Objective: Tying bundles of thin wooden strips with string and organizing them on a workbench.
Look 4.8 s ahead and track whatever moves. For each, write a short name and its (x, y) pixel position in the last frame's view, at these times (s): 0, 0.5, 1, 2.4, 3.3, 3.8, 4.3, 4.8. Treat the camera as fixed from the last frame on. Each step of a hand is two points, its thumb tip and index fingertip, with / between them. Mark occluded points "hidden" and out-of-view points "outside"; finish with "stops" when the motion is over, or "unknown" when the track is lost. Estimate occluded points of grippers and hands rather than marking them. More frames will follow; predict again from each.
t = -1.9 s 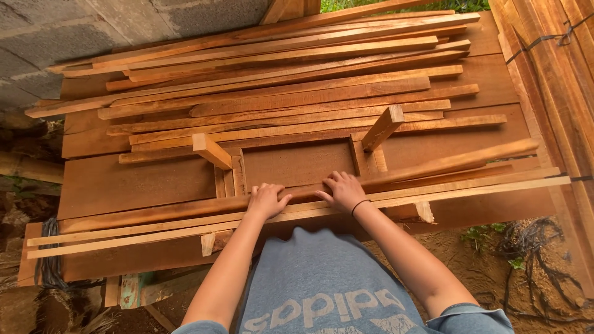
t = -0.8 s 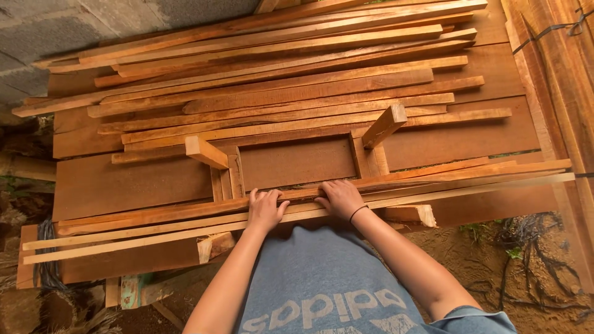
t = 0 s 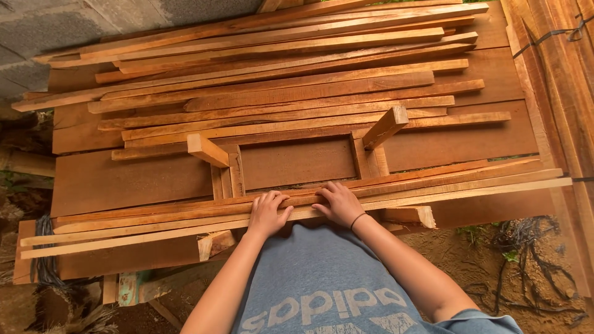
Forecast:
long pale wooden strip: (252, 70) (252, 70) (252, 70) (293, 83) (300, 100) (299, 125) (306, 139) (304, 151)
left hand: (290, 209)/(286, 199) (290, 196)/(284, 203) (285, 154)/(280, 149) (263, 102)/(258, 87) (275, 115)/(274, 107) (264, 139)/(256, 128) (264, 152)/(274, 135) (273, 166)/(277, 155)
right hand: (316, 207)/(319, 195) (308, 196)/(325, 195) (310, 143)/(320, 135) (319, 95)/(325, 74) (314, 113)/(318, 99) (339, 134)/(350, 123) (334, 146)/(331, 131) (323, 159)/(323, 151)

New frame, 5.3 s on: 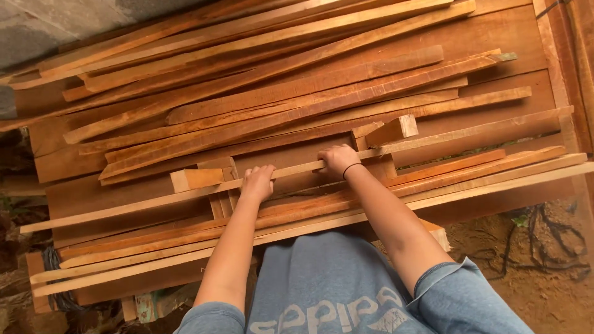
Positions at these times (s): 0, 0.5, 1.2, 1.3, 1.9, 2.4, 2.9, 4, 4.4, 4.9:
long pale wooden strip: (299, 169) (298, 175) (297, 183) (298, 184) (300, 190) (297, 187) (299, 194) (301, 197) (300, 201) (304, 190)
left hand: (269, 183)/(273, 171) (284, 180)/(276, 172) (275, 182)/(270, 182) (276, 180)/(272, 187) (276, 191)/(274, 188) (280, 182)/(275, 187) (283, 202)/(278, 196) (284, 198)/(282, 198) (283, 199)/(283, 203) (282, 188)/(280, 192)
right hand: (320, 170)/(322, 159) (313, 174)/(322, 163) (312, 171)/(327, 169) (314, 171)/(327, 177) (319, 188)/(326, 177) (310, 187)/(324, 179) (317, 201)/(323, 185) (316, 205)/(328, 187) (319, 203)/(330, 193) (316, 215)/(315, 181)

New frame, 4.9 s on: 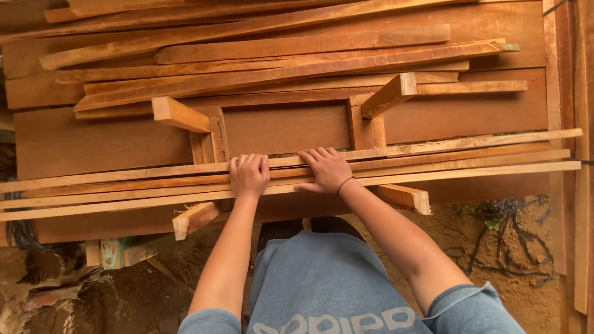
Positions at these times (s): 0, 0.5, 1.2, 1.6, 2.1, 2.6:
bundle of thin wooden strips: (292, 179) (286, 187) (273, 163) (279, 148) (276, 143) (272, 140)
left hand: (265, 158)/(263, 162) (255, 211)/(266, 200) (227, 175)/(258, 174) (239, 162)/(260, 158) (251, 149)/(266, 149) (270, 162)/(280, 165)
right hand: (296, 187)/(299, 153) (314, 204)/(305, 163) (310, 174)/(305, 145) (313, 168)/(306, 133) (306, 160)/(299, 125) (294, 137)/(299, 123)

